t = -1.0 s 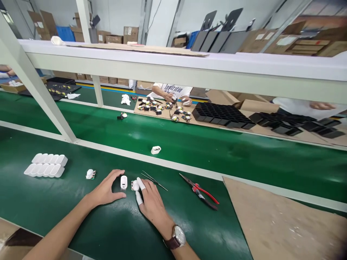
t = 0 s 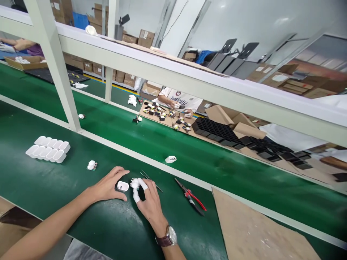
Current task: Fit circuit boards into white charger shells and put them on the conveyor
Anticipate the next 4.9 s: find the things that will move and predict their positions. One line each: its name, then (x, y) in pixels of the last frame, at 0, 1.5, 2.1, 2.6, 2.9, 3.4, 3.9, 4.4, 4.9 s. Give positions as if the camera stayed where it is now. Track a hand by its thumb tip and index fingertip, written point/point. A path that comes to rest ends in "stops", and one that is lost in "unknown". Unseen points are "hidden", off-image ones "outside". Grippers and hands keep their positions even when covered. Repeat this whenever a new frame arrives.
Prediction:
white charger shell: (123, 186) (121, 181) (123, 183) (128, 184) (131, 185) (139, 187) (138, 188) (135, 184) (140, 188)
circuit board with white cap: (134, 183) (127, 184) (126, 183) hidden hidden hidden hidden hidden hidden
circuit board with white cap: (81, 116) (81, 116) (81, 116) (81, 116) (81, 116) (130, 142) (112, 165) stops
left hand: (126, 200)/(129, 171) (122, 187)/(128, 169) (122, 190)/(130, 172) (122, 193)/(130, 172) (120, 149)/(124, 141) (124, 144)/(127, 142) (121, 186)/(127, 181) (124, 190)/(131, 189) (125, 183)/(126, 184)
right hand: (138, 188)/(137, 179) (132, 190)/(128, 180) (130, 190)/(125, 183) (124, 193)/(125, 181) (127, 192)/(124, 184) (131, 194)/(127, 189) (130, 192)/(130, 182) (131, 194)/(126, 191) (128, 195)/(131, 179)

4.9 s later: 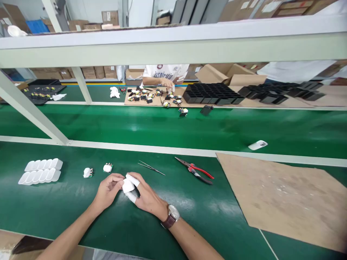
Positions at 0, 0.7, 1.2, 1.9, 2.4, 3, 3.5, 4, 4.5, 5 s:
white charger shell: (127, 186) (126, 187) (104, 137) (171, 140) stops
white charger shell: (55, 175) (55, 175) (55, 175) (45, 178) (72, 176) (111, 166) (113, 169) (116, 175) stops
circuit board with white cap: (107, 168) (107, 168) (107, 168) (107, 168) (121, 170) (123, 169) (126, 168) (122, 173) (117, 175) (118, 175)
left hand: (122, 182)/(124, 182) (123, 181)/(125, 182) (104, 137)/(105, 134) (51, 178)/(47, 176) (70, 183)/(70, 183) (114, 173)/(111, 158) (115, 174)/(111, 160) (117, 180)/(116, 165) stops
right hand: (128, 192)/(125, 177) (127, 193)/(126, 177) (160, 167)/(153, 163) (109, 173)/(110, 162) (122, 173)/(116, 163) (125, 174)/(124, 160) (130, 170)/(125, 163) (128, 177)/(125, 167) (125, 180)/(117, 172) (125, 180)/(117, 172)

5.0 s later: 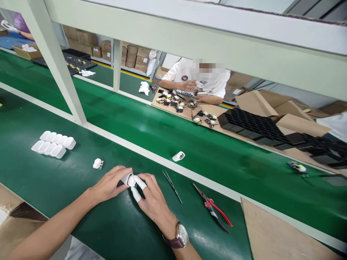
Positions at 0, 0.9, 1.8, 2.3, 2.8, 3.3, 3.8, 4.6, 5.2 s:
white charger shell: (127, 178) (130, 183) (137, 186) (140, 186) (135, 187) (132, 186) (133, 187) stops
metal tweezers: (172, 186) (172, 186) (172, 186) (172, 186) (159, 184) (147, 186) (142, 185) stops
left hand: (127, 184)/(133, 169) (129, 187)/(136, 175) (132, 188)/(135, 174) (133, 191)/(135, 177) (134, 190)/(136, 181) stops
right hand: (137, 187)/(132, 177) (133, 190)/(132, 181) (141, 194)/(135, 185) (140, 192)/(134, 183) (166, 190)/(160, 182) (157, 195)/(149, 194) (149, 189)/(143, 191) (154, 192)/(146, 191) (154, 191)/(147, 195)

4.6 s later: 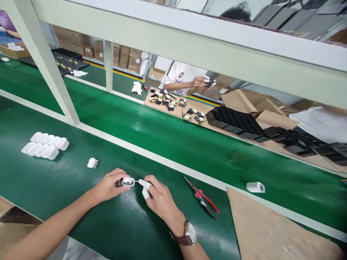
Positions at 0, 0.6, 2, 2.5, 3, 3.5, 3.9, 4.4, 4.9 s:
white charger shell: (128, 182) (129, 182) (172, 191) (141, 130) (134, 137) stops
white charger shell: (64, 144) (64, 144) (64, 144) (64, 144) (62, 144) (86, 146) (115, 168) (117, 172) (117, 173)
circuit board with white cap: (93, 163) (93, 163) (93, 163) (93, 163) (93, 163) (97, 166) (129, 187) (130, 188) (131, 179)
metal tweezers: (138, 181) (138, 181) (158, 178) stops
left hand: (129, 187)/(130, 179) (129, 187)/(131, 179) (130, 171)/(130, 175) (122, 126)/(119, 124) (73, 147)/(72, 140) (85, 149)/(84, 152) (115, 175)/(113, 177) (118, 180)/(121, 166) (118, 179)/(121, 162)
right hand: (147, 186)/(140, 186) (147, 186)/(141, 190) (136, 182)/(136, 169) (138, 182)/(134, 172) (135, 181)/(131, 172) (98, 168)/(94, 162) (131, 195)/(124, 181) (136, 193)/(128, 180) (135, 183)/(133, 172)

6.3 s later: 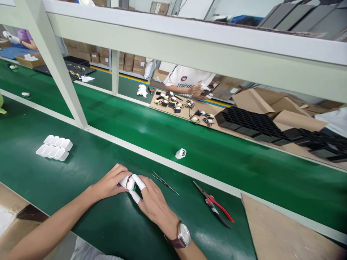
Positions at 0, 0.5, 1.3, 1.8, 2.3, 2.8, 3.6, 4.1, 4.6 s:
white charger shell: (126, 181) (127, 182) (137, 180) (140, 180) (150, 186) (167, 178) (188, 196) (219, 186) (251, 176)
left hand: (130, 189)/(134, 175) (130, 190)/(135, 178) (129, 186)/(134, 186) (129, 186)/(135, 186) (132, 173)/(135, 175) (135, 162)/(134, 162) (138, 180)/(132, 169) unknown
right hand: (137, 190)/(131, 176) (132, 191)/(129, 184) (144, 183)/(139, 175) (137, 187)/(132, 184) (133, 188)/(136, 170) (133, 186)/(138, 167) (135, 189)/(139, 175) (138, 185)/(144, 170) (142, 183)/(142, 169)

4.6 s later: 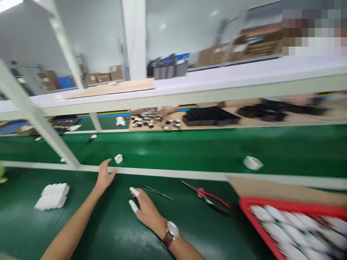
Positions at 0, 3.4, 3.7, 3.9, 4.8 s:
metal tweezers: (158, 193) (158, 193) (158, 193) (158, 193) (146, 187)
right hand: (133, 200)/(130, 187) (176, 210)/(175, 202) (184, 197)/(184, 188) (182, 193)/(180, 191) (265, 228)/(266, 230)

